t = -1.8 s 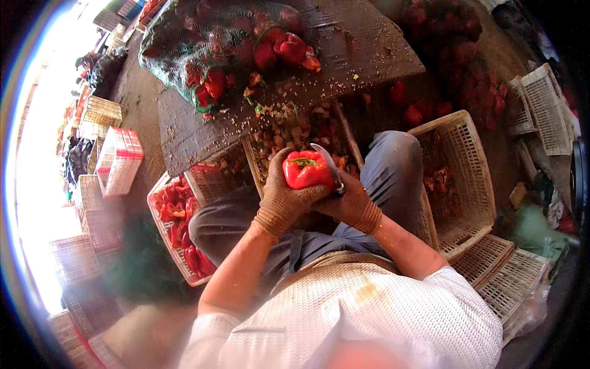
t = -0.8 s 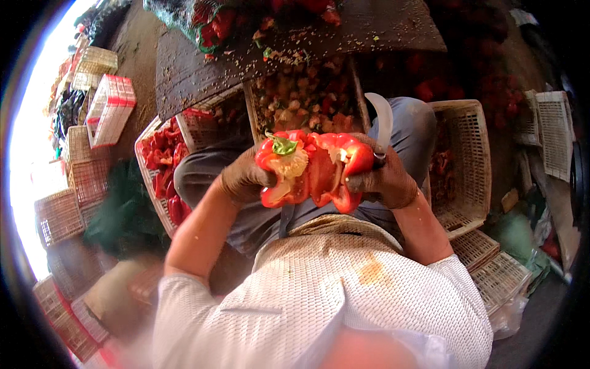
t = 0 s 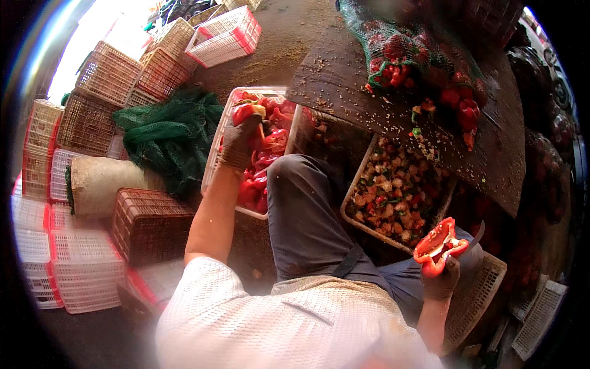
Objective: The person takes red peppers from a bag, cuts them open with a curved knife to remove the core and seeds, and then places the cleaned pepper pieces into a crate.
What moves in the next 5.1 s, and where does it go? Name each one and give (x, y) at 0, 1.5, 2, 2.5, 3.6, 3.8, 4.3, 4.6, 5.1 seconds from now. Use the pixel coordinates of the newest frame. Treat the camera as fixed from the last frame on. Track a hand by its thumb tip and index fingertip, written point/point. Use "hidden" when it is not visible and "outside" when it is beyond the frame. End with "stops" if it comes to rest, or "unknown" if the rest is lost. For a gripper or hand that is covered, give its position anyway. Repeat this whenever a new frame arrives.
curved knife: (476, 239) (428, 183) (426, 183) (434, 206) (436, 217) (447, 221) (438, 216) (440, 216) (443, 227)
red bell pepper: (439, 247) (282, 117) hidden hidden hidden hidden hidden hidden hidden
red pepper half: (249, 114) (387, 104) (387, 104) (389, 106) (405, 237) (413, 231) (412, 206) (423, 209) (416, 237)
pepper core with green stem: hidden hidden hidden hidden hidden (393, 228) (401, 232) (405, 234) (411, 236)
left hand: (259, 117)/(258, 108) (288, 128)/(282, 127) (325, 104)/(320, 105) (403, 103)/(386, 93) (410, 243)/(418, 233) (406, 251)/(413, 231) (401, 223)/(404, 210) (405, 236)/(406, 215) (409, 258)/(418, 244)
right hand: (443, 258)/(443, 238) (415, 190)/(400, 187) (407, 190)/(397, 186) (413, 211)/(413, 205) (413, 236)/(410, 211) (421, 236)/(419, 211) (413, 228)/(420, 202) (415, 225)/(425, 199) (419, 239)/(415, 229)

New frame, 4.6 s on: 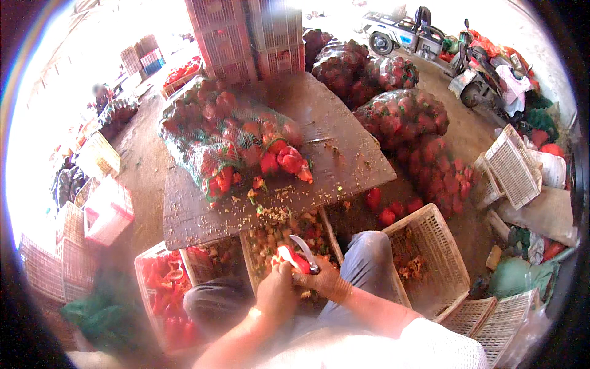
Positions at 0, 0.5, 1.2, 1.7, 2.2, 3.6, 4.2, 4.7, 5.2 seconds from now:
curved knife: (307, 254) (318, 257) (307, 255) (305, 240) (318, 243) (324, 247) (344, 244) (361, 237) (345, 237)
red pepper half: (293, 259) (304, 280) (300, 277) (295, 277) (296, 273) (299, 270) (320, 271) (332, 267) (314, 270)
pepper core with green stem: (292, 286) (301, 283) (298, 281) (286, 258) (270, 252) (270, 243) hidden hidden hidden
left hand: (303, 284)/(291, 271) (311, 297)/(314, 282) (312, 299)/(311, 288) (286, 263)/(301, 252) (281, 254)/(279, 247) (267, 232)/(280, 234) (277, 255)/(276, 248) (285, 265)/(286, 256) (292, 265)/(309, 257)
right hand: (289, 276)/(289, 253) (303, 281)/(302, 275) (297, 274)/(299, 275) (295, 260)/(292, 259) (302, 262)/(298, 257) (307, 268)/(300, 263) (327, 264)/(319, 260) (343, 257)/(333, 253) (330, 257)/(314, 253)

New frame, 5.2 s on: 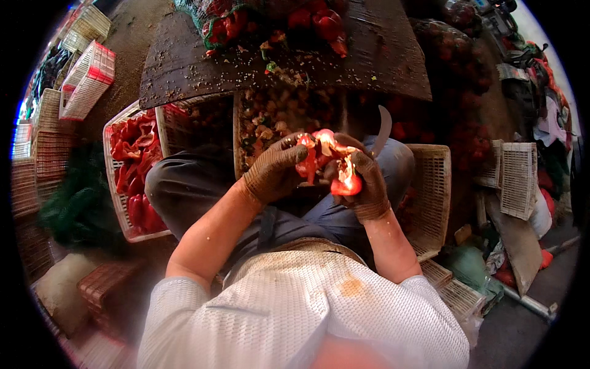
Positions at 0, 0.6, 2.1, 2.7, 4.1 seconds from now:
curved knife: (383, 134) (329, 121) (364, 127) (408, 147) (361, 149)
red pepper half: (329, 161) (155, 132) hidden hidden hidden
left hand: (304, 146)/(324, 142) (127, 147)/(137, 128) (200, 109)/(198, 109) (308, 132)/(300, 132) (250, 126)/(254, 121)
right hand: (356, 151)/(335, 139) (310, 144)/(293, 136) (342, 142)/(325, 136) (386, 156)/(371, 146) (338, 167)/(323, 164)

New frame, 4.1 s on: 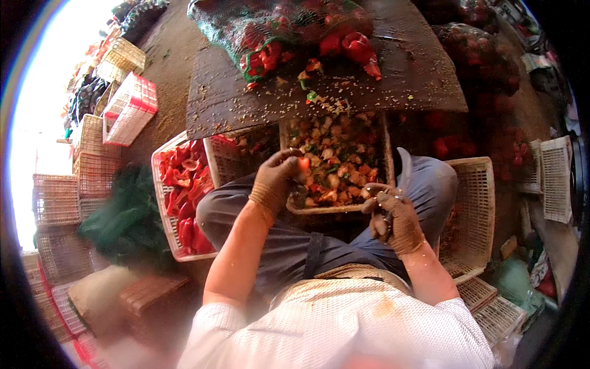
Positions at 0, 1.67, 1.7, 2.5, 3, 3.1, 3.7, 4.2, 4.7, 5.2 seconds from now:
curved knife: (405, 173) (361, 171) (359, 172) (360, 172) (386, 159) (387, 166) (321, 164) (315, 182) (308, 173) (367, 172)
large red bell pepper: hidden hidden hidden (285, 41) (321, 140) (328, 153) (306, 158) (306, 171) (273, 134) (330, 174)
green mesh bag of peppers: (272, 26) outside outside (269, 14) stops
left hand: (298, 155)/(301, 150) (299, 53)/(298, 50) (305, 57)/(304, 56) (293, 39)/(288, 32) (310, 135)/(321, 124) (327, 156)/(329, 131) (292, 166)/(305, 135) (315, 171)/(288, 148) (259, 119)/(268, 121) (331, 169)/(320, 143)
right hand: (384, 192)/(370, 189) (347, 188)/(343, 185) (348, 189)/(343, 187) (348, 191)/(343, 184) (365, 179)/(358, 173) (365, 187)/(356, 180) (315, 196)/(315, 195) (308, 199)/(308, 194) (311, 203)/(313, 199) (348, 198)/(342, 183)

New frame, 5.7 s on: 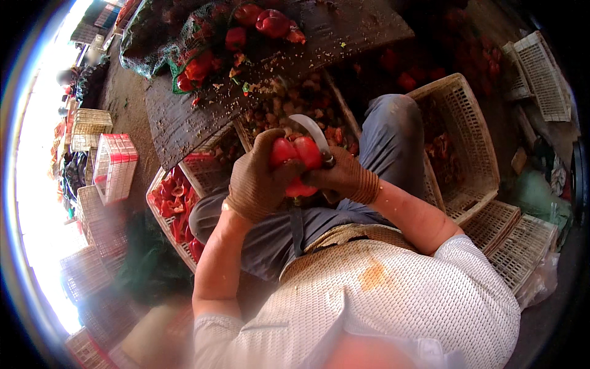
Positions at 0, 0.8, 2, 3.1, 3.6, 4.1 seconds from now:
curved knife: (317, 137) (340, 119) (362, 95) (332, 129) (338, 106) (280, 118)
large red bell pepper: (296, 161) (310, 152) (315, 127) (315, 167) (342, 142) (288, 140)
left hand: (298, 166)/(281, 136) (249, 141)/(251, 133) (257, 135)/(261, 124) (283, 173)/(287, 162) (196, 158)/(213, 155) (240, 187)/(237, 157)
right hand: (303, 180)/(297, 161) (324, 152)/(317, 156) (342, 127)/(335, 132) (325, 176)/(312, 168) (325, 156)/(311, 145) (275, 156)/(281, 150)

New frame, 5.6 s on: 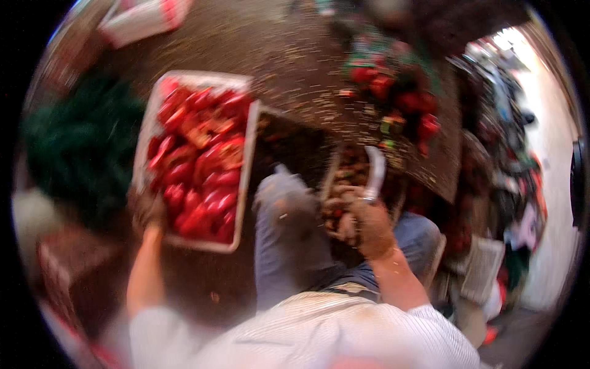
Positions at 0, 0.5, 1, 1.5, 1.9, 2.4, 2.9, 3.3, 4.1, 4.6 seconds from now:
curved knife: (374, 175) (394, 194) (399, 216) (412, 219) (398, 221) (402, 217) (386, 226) (364, 210) (410, 231) (417, 230)
dark red bell pepper: (428, 125) (428, 125) (428, 125) (428, 125) (428, 123) (420, 186) (417, 228) (414, 197) (419, 242) (410, 241)
white and pink crate of pepper pieces: (196, 159) (182, 152) (203, 142) stops
left hand: (159, 182)/(146, 179) (144, 176)/(124, 173) (234, 119)/(218, 106) (417, 126)/(401, 105) (422, 126)/(414, 107) (404, 179)/(394, 157) (389, 233)/(403, 201) (400, 174)/(384, 162) (403, 242)/(401, 217) (389, 196)/(389, 211)
right hand: (348, 193)/(336, 191) (373, 208)/(360, 206) (388, 224)/(379, 223) (407, 225)/(397, 221) (397, 229)/(387, 227) (394, 228)/(389, 221) (377, 244)/(369, 238) (359, 232)/(354, 230) (397, 251)/(398, 225) (406, 254)/(393, 239)

